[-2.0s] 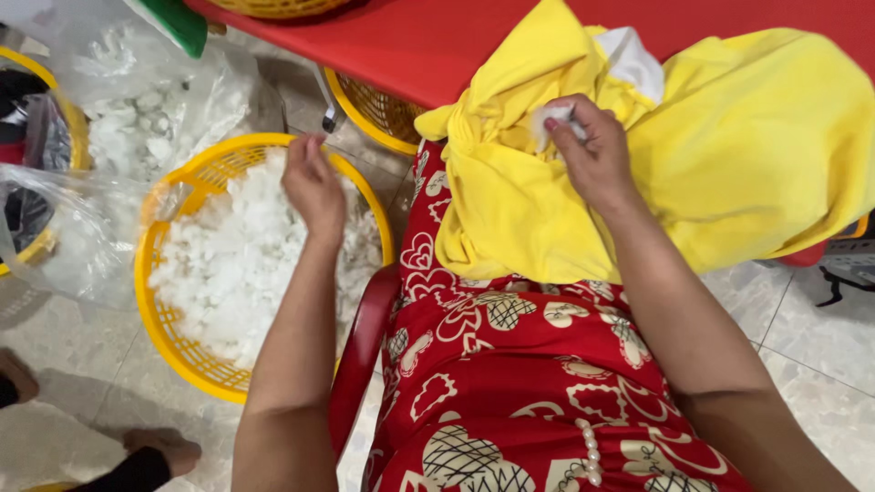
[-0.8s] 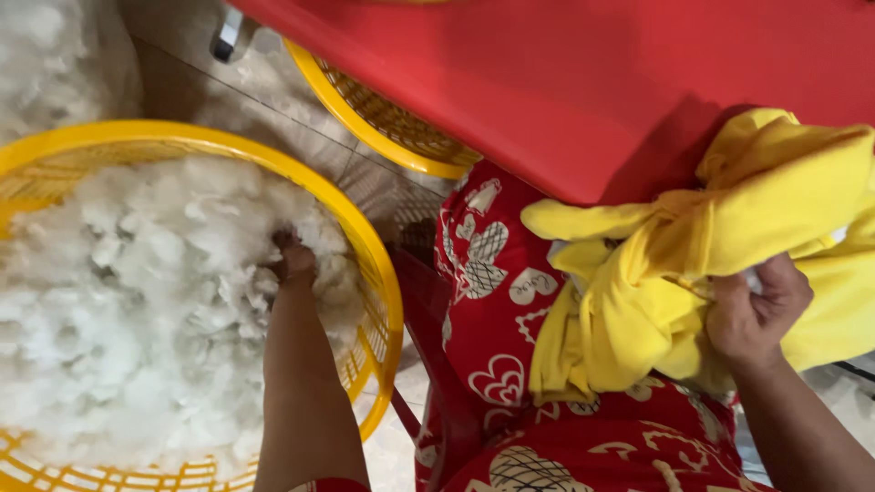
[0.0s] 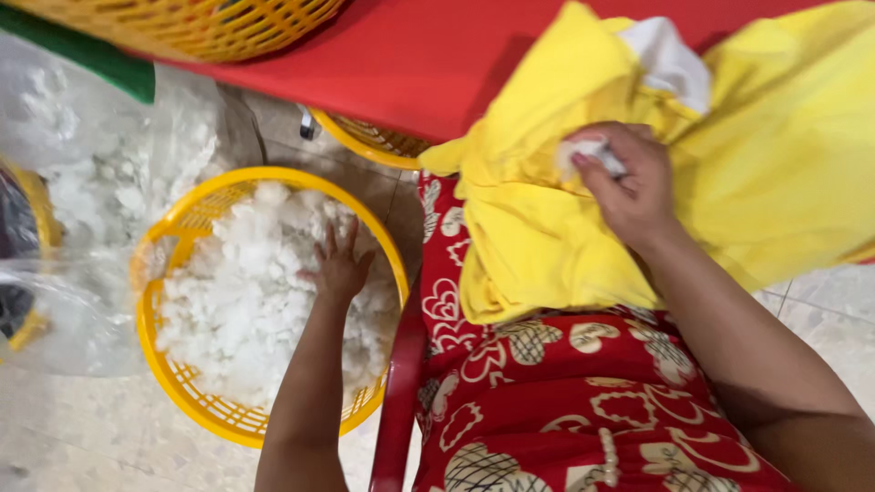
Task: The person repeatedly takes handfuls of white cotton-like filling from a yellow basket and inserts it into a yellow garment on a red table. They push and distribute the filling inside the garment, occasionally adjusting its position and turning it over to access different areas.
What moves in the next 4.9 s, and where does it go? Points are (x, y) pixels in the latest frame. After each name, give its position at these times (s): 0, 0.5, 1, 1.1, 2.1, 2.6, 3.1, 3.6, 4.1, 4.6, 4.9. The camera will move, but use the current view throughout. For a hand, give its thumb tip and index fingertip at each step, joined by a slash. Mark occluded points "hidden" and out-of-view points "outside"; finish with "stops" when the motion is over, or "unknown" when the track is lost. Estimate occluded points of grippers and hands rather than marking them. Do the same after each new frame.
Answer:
wad of white cotton filling: (588, 157) (577, 174) (555, 184) (557, 182) (540, 180) (528, 193) (533, 198) (548, 182) (497, 175) (558, 181) (556, 183)
left hand: (375, 254)/(353, 219) (532, 218)/(519, 178) (525, 193)/(525, 186) (531, 198)/(524, 176) (537, 187)/(528, 183) (526, 186)/(516, 171) (525, 191)/(531, 168) (519, 173)/(522, 143) (474, 174)/(480, 142) (536, 183)/(528, 141) (543, 191)/(536, 183)
right hand: (580, 159)/(574, 146) (563, 180)/(557, 157) (551, 191)/(544, 174) (551, 185)/(547, 177) (589, 162)/(565, 141) (558, 194)/(537, 178) (557, 199)/(536, 188) (564, 203)/(552, 163) (593, 159)/(581, 150) (562, 190)/(558, 168) (559, 190)/(559, 161)

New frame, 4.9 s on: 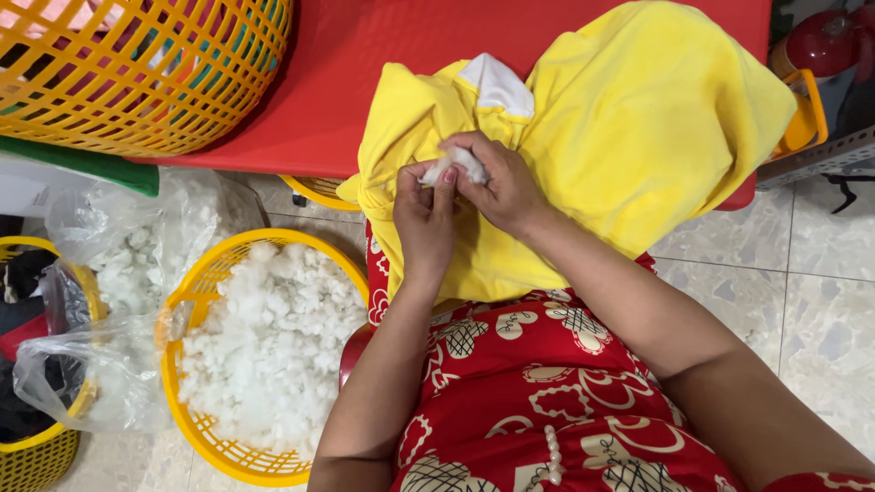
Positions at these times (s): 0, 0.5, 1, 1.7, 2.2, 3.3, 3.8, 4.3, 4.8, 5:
wad of white cotton filling: (454, 164) (447, 170) (452, 150) (466, 152) (440, 166) (447, 159) (437, 163) stops
left hand: (447, 174)/(443, 168) (447, 182)/(432, 167) (391, 176)/(385, 174) (378, 169)/(385, 153) (439, 167)/(440, 159) (457, 157)/(444, 147) (443, 162)/(438, 146) (439, 160)/(443, 156) (441, 162)/(442, 156) (445, 166)/(445, 160)
right hand: (453, 170)/(449, 144) (450, 176)/(438, 155) (478, 141)/(475, 143) (467, 150)/(467, 144) (460, 180)/(431, 130) (478, 167)/(462, 97) (471, 166)/(460, 103) (455, 176)/(452, 131) (458, 170)/(447, 132) (456, 167)/(459, 152)

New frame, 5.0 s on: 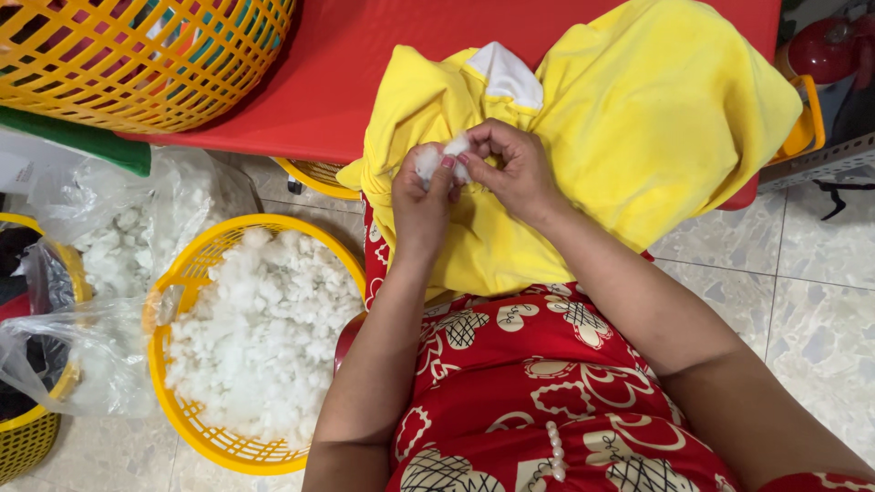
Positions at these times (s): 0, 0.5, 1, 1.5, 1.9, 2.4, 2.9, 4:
yellow garment with white patch: (574, 142) (574, 142) (574, 142) (574, 142) (574, 142) (574, 142) (563, 141) (551, 145)
wad of white cotton filling: (442, 157) (439, 159) (334, 169) (362, 179) hidden hidden hidden hidden
left hand: (451, 159)/(451, 153) (440, 156)/(438, 152) (335, 159)/(332, 155) (374, 170)/(373, 163) (333, 283)/(310, 265) (350, 272)/(340, 256) (447, 245)/(432, 230) (422, 276)/(415, 264)
right hand: (461, 160)/(465, 145) (462, 167)/(464, 161) (483, 151)/(478, 148) (452, 178)/(434, 166) (471, 162)/(453, 156) (476, 165)/(456, 151) (476, 173)/(448, 131) (437, 214)/(433, 209)

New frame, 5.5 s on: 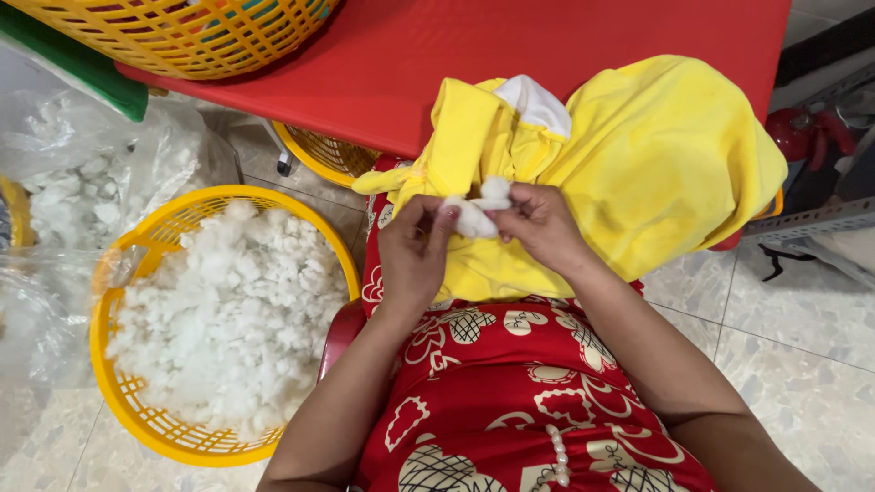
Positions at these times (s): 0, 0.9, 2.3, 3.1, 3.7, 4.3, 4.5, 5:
wad of white cotton filling: (476, 210) (498, 182) (503, 177) (529, 166) (535, 163) (518, 165) (506, 182) (436, 186)
left hand: (454, 210)/(451, 211) (479, 195)/(476, 182) (499, 189)/(492, 180) (316, 183)/(319, 183) (357, 289)/(346, 260) (346, 198)/(344, 179) (496, 215)/(491, 172) (422, 193)/(418, 185)
right hand: (491, 215)/(486, 210) (491, 210)/(506, 134) (513, 183)/(502, 160) (525, 180)/(523, 168) (526, 174)/(519, 165) (512, 184)/(505, 165) (501, 198)/(496, 174) (449, 194)/(442, 166)

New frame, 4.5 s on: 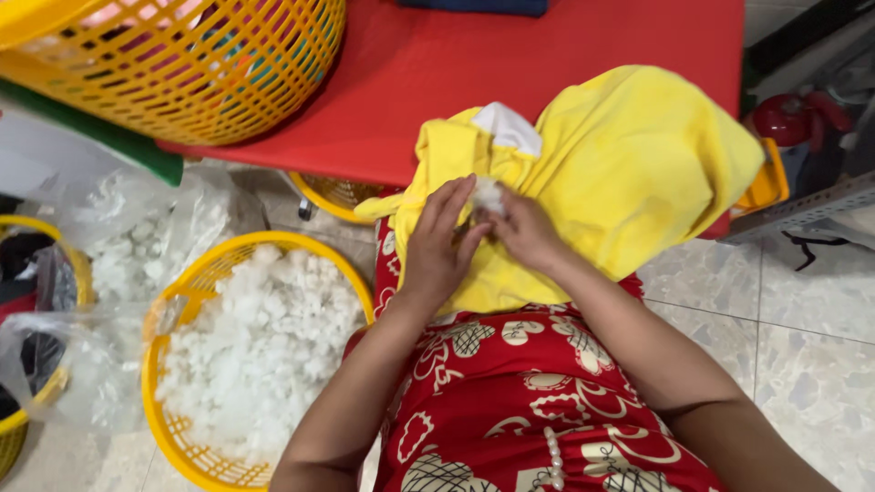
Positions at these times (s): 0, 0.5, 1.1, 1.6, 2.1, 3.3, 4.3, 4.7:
wad of white cotton filling: (488, 198) (417, 207) (362, 218) (413, 184) (388, 202) (379, 207) (396, 203) (335, 240)
left hand: (476, 228)/(466, 189) (406, 214)/(402, 207) (358, 230)/(349, 217) (368, 218)/(364, 203) (379, 224)/(366, 204) (382, 207)/(372, 189) (400, 204)/(396, 199) (331, 238)/(332, 231)
right hand: (484, 213)/(478, 192) (428, 212)/(418, 188) (374, 218)/(341, 189) (414, 184)/(399, 178) (386, 209)/(371, 186) (396, 220)/(388, 176) (405, 199)/(408, 188) (410, 170)/(410, 169)

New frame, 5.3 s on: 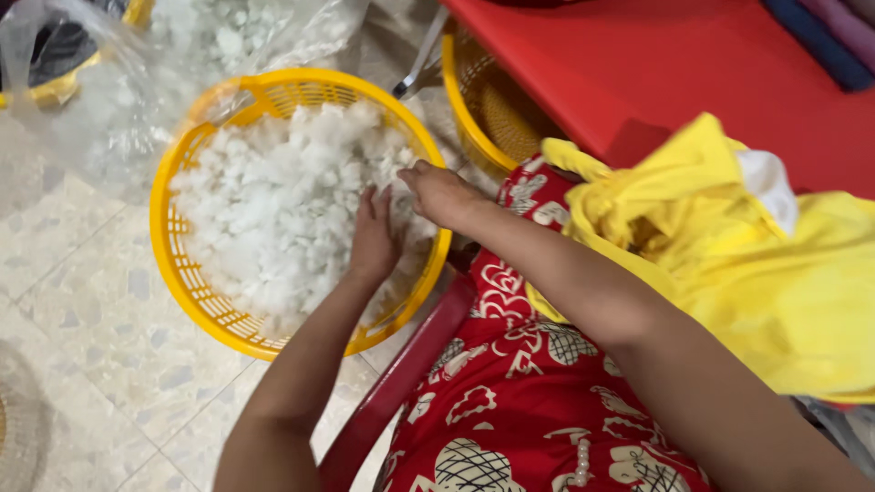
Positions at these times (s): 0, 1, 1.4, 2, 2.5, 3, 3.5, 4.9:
yellow garment with white patch: (731, 260) (731, 260) (716, 263) (699, 249) (694, 251) (689, 256) (703, 247) (703, 251)
left hand: (405, 226)/(388, 192) (425, 230)/(404, 170) (613, 228)/(587, 185) (603, 240)/(591, 207) (565, 205)/(568, 175) (587, 223)/(591, 189) (637, 172)/(609, 122) (668, 216)/(685, 179)
right hand: (417, 201)/(400, 173) (415, 210)/(395, 185) (681, 208)/(662, 215) (640, 289)/(637, 275) (650, 286)/(643, 267) (652, 227)/(654, 214) (715, 171)/(719, 154) (702, 178)/(706, 165)

